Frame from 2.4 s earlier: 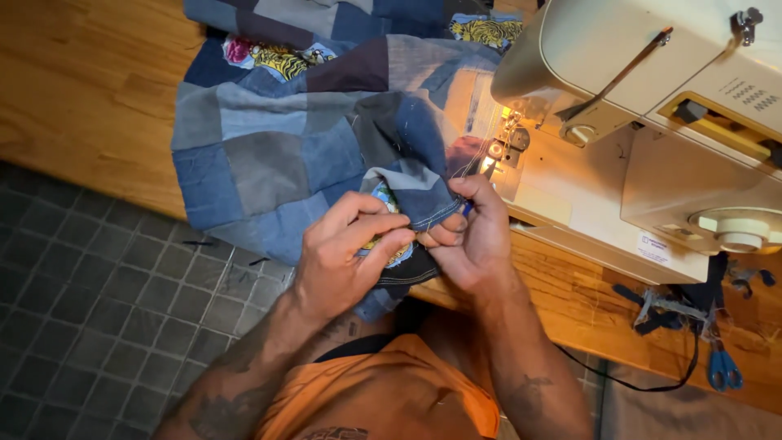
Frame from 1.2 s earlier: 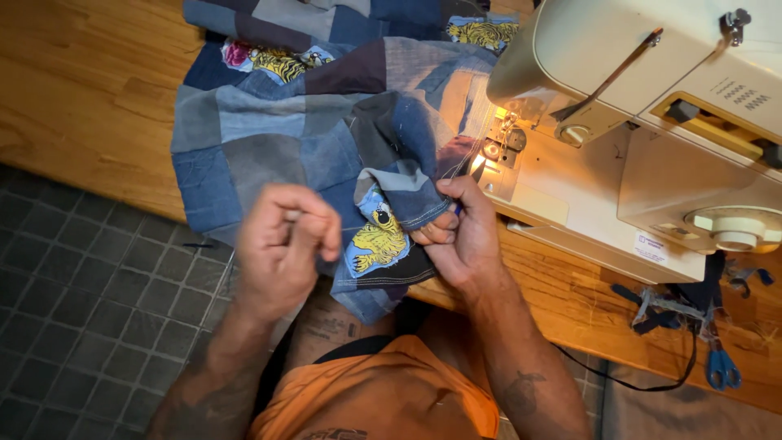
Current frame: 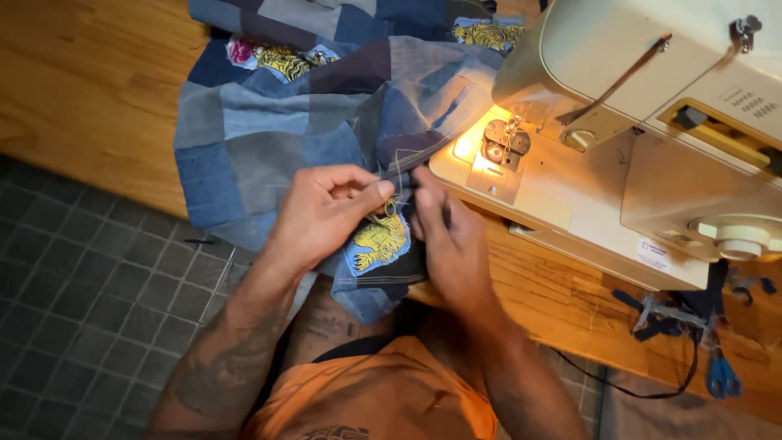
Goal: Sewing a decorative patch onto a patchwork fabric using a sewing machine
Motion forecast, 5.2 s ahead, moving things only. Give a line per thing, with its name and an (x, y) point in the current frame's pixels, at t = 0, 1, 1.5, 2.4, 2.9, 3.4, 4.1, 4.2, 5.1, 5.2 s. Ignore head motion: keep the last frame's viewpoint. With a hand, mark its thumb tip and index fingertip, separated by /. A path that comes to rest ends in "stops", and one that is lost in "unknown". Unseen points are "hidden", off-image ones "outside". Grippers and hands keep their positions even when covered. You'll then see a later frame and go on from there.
blue thread snips: (441, 210) (478, 268) (448, 265) (441, 216) (491, 302) (428, 214) (464, 280) (490, 319) (453, 264) (449, 259)
left hand: (391, 186)/(390, 185) (368, 172)/(371, 179) (365, 171)/(372, 176) (374, 177)/(376, 182) (363, 168)/(367, 174) (379, 190)/(381, 194) (390, 196)/(390, 204) (385, 193)/(386, 205) (374, 189)/(377, 188) (373, 191)/(376, 188)
right hand: (424, 189)/(408, 213) (438, 275)/(441, 274) (403, 249)/(409, 259) (398, 220)/(403, 218) (436, 311)/(452, 315) (384, 205)/(387, 208) (418, 277)/(426, 285) (442, 320)/(455, 330) unknown

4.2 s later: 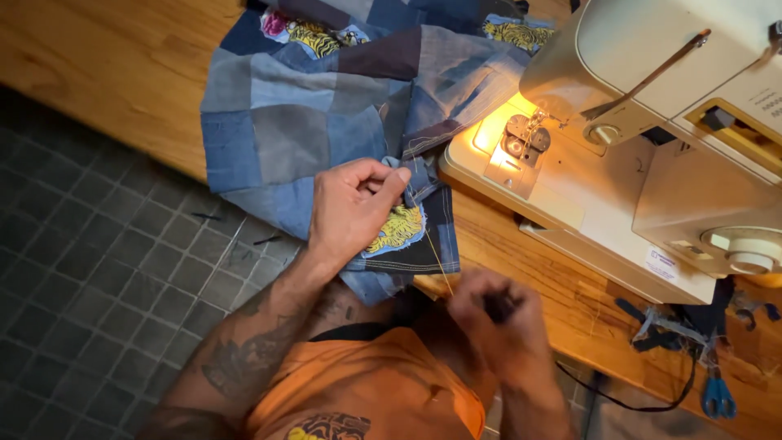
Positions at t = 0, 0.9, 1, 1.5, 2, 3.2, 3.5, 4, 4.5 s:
blue thread snips: (499, 306) (464, 249) (460, 243) (444, 217) (514, 299) (419, 178) (486, 224) (572, 278) (586, 288)
left hand: (406, 173)/(405, 186) (396, 168)/(399, 168) (395, 170)/(397, 168) (402, 172)/(402, 173) (391, 167)/(396, 174) (397, 166)/(405, 170) (398, 162)/(405, 163) (414, 180)/(411, 176) (413, 141)/(434, 101)

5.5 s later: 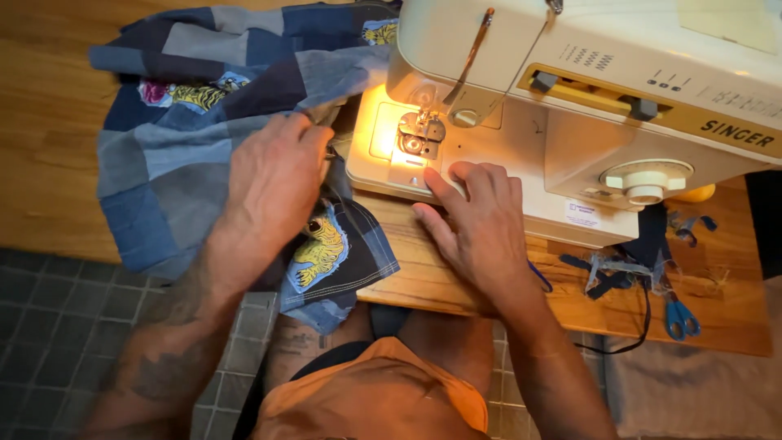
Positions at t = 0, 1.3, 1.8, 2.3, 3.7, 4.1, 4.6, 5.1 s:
blue thread snips: (538, 276) (483, 283) (565, 414) hidden (461, 261) (466, 267) (473, 274) (482, 282)
left hand: (329, 149)/(327, 150) (349, 224)/(334, 222) (245, 164)/(237, 158) (209, 180)/(219, 183) (138, 136)/(141, 128) (356, 172)/(353, 154) (309, 142)/(325, 120) (367, 168)/(379, 128)
right hand: (416, 206)/(428, 177) (462, 295)/(472, 276) (562, 403)/(555, 416) unknown

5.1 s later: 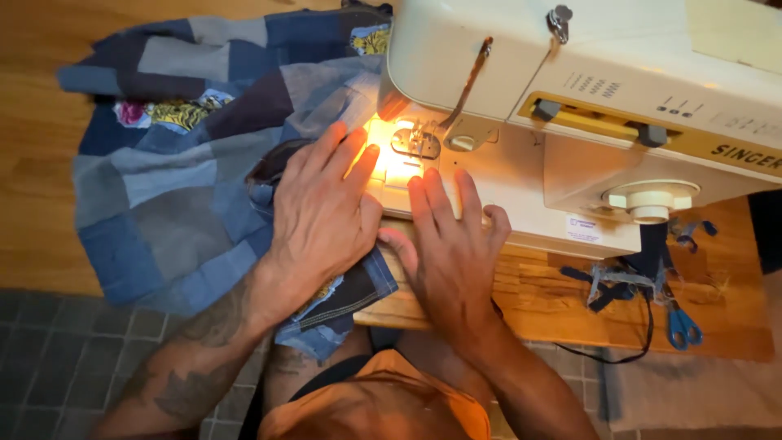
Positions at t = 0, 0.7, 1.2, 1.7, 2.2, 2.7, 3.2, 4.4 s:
blue denim patchwork fabric with tiger patches: (222, 174) (222, 174) (222, 174) (222, 174) (222, 174) (228, 200) (239, 189) (242, 177)
left hand: (361, 193)/(372, 150) (372, 186)/(379, 145) (371, 184)/(377, 145) (385, 187)/(396, 152) (283, 126)/(317, 93) (242, 174)/(257, 178) (374, 131)/(364, 124) (445, 56)/(447, 57)
right hand: (377, 228)/(414, 185) (387, 228)/(412, 184) (388, 235)/(414, 184) (393, 235)/(415, 184) (394, 251)/(408, 217) (300, 232)/(300, 226) (392, 236)/(403, 227) (425, 238)/(417, 201)

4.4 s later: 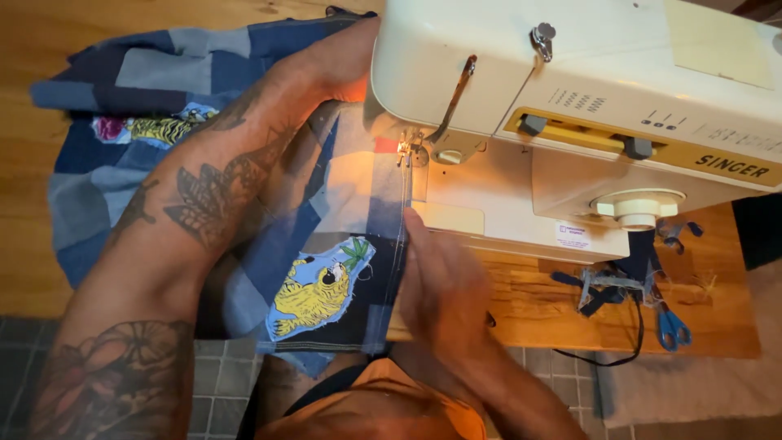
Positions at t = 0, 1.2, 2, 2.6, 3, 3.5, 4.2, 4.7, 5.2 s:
blue denim patchwork fabric with tiger patches: (226, 189) (221, 175) (220, 163) (222, 160) (229, 164) (228, 174) stops
left hand: (429, 66)/(432, 66) (388, 197)/(409, 120) (386, 187)/(410, 115) (388, 185)/(407, 113) (392, 187)/(413, 112) (366, 162)/(402, 122) (364, 162)/(396, 134) (365, 157)/(395, 130) (363, 146)/(392, 125)
right hand: (412, 248)/(404, 212) (458, 208)/(441, 196) (452, 134)/(453, 113) (458, 145)/(451, 138) (458, 154)/(445, 158) (406, 238)/(390, 212) (400, 233)/(389, 216) (400, 228)/(391, 213) (400, 225)/(391, 209)

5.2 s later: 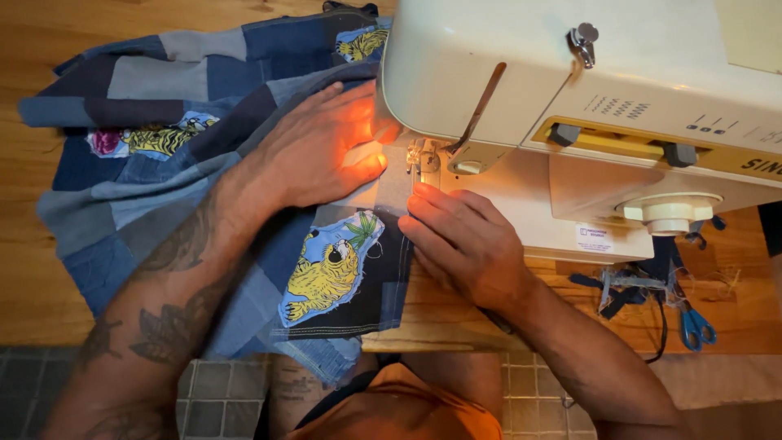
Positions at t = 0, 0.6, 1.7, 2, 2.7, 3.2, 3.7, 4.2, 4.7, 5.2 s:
left hand: (373, 156)/(403, 130) (371, 154)/(381, 142) (388, 137)/(404, 97) (382, 142)/(404, 101) (384, 152)/(404, 128) (390, 149)/(406, 104) (379, 183)/(405, 129) (382, 164)/(409, 108) (385, 154)/(408, 97) (393, 167)/(416, 108)
right hand: (416, 240)/(406, 224) (413, 239)/(405, 221) (413, 232)/(409, 204) (412, 238)/(406, 222) (413, 232)/(407, 210) (411, 236)/(408, 215) stops

